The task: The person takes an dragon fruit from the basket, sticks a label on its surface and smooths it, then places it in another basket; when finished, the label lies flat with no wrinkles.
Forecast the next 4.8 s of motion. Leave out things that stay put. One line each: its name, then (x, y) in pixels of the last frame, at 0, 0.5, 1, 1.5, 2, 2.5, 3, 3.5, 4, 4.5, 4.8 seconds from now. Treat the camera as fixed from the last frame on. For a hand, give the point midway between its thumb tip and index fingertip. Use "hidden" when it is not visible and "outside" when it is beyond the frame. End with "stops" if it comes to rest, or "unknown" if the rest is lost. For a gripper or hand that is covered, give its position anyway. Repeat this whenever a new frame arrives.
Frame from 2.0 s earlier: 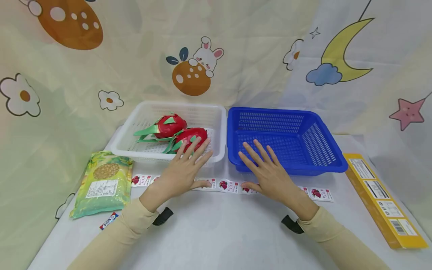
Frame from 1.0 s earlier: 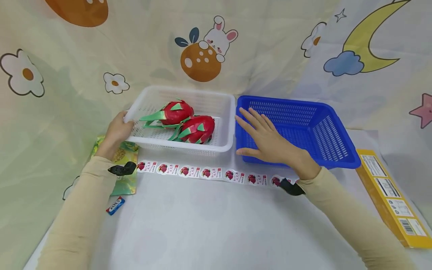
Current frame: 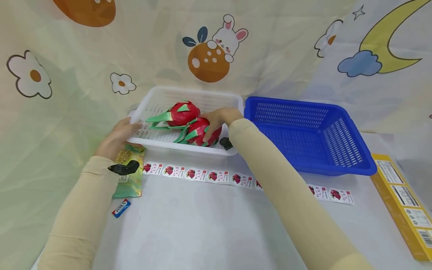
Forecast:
red dragon fruit with green leaves: (202, 132) (203, 132) (209, 124) (224, 127) (252, 200) (246, 217) (243, 217) (244, 217) (249, 217) (252, 222) (252, 224)
left hand: (142, 120) (142, 125) (141, 125) (141, 127) (141, 126) (142, 127) (129, 109) (237, 182) (255, 218) (252, 225) (252, 226)
right hand: (202, 129) (202, 129) (209, 122) (231, 124) (259, 199) (253, 217) (250, 216) (251, 216) (251, 218) (274, 194) (279, 186)

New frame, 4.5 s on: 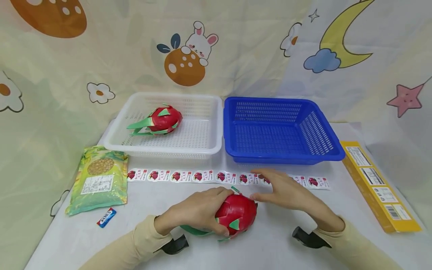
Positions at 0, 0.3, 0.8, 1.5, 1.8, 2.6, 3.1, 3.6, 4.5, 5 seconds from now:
dragon fruit label sticker: (248, 178) (248, 178) (248, 178) (248, 178) (249, 181) (252, 181) (250, 180) (246, 181) (267, 184) (268, 185)
left hand: (233, 217) (234, 219) (234, 219) (236, 218) (241, 190) (241, 182) (238, 178) (238, 178) (231, 173) (238, 174)
right hand: (252, 186) (258, 179) (252, 178) (253, 180) (254, 180) (257, 178) (249, 177) (246, 183) (276, 182) (278, 180)

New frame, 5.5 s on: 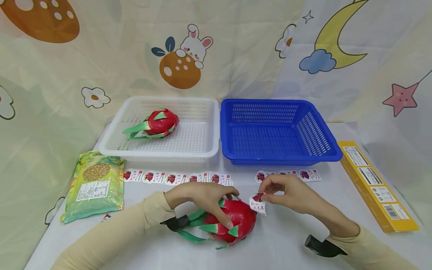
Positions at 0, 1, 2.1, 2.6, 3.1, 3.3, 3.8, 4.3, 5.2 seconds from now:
dragon fruit label sticker: (258, 203) (247, 210) (247, 212) (247, 212) (246, 217) stops
right hand: (263, 198) (247, 208) (244, 217) (245, 209) (240, 207) (242, 206) (243, 215) (246, 216) (345, 131)

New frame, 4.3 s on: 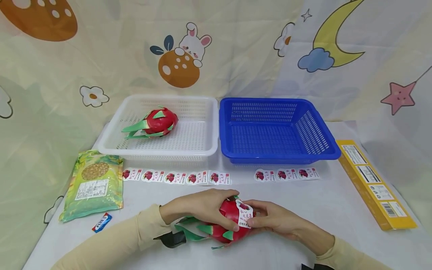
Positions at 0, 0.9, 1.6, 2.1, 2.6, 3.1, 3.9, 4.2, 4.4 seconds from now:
red dragon fruit with green leaves: (229, 221) (228, 220) (229, 219) (250, 192) (270, 123) (268, 117) (259, 125) stops
dragon fruit label sticker: (244, 214) (245, 216) (246, 214) (266, 184) (288, 113) (283, 106) (273, 116) stops
left hand: (240, 212) (233, 215) (233, 216) (253, 185) (277, 116) (275, 108) (265, 118) stops
right hand: (245, 214) (344, 129) (327, 145) stops

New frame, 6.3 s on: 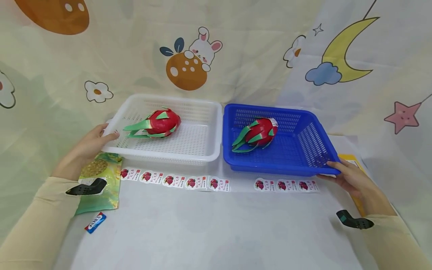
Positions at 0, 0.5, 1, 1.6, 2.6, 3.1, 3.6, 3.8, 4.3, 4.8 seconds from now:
red dragon fruit with green leaves: (162, 123) (162, 123) (162, 123) (162, 123) (160, 125) (162, 128) (168, 121) (170, 113) (204, 132) (232, 208)
right hand: (330, 159) (331, 159) (328, 124) (191, 107) (162, 119) (162, 124) (168, 118) (173, 110) (210, 127) (238, 205)

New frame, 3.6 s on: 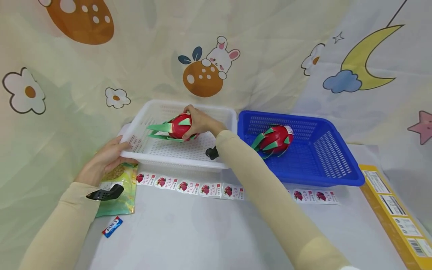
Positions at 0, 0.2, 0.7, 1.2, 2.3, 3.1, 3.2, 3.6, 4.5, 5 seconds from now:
red dragon fruit with green leaves: (182, 127) (186, 119) (222, 139) (250, 217) (245, 244) (245, 241) stops
left hand: (135, 138) (134, 139) (135, 139) (135, 139) (123, 126) (248, 242) stops
right hand: (184, 124) (189, 116) (228, 135) (256, 215) (248, 243) (247, 240) (247, 239) (274, 212) (291, 195) (292, 197)

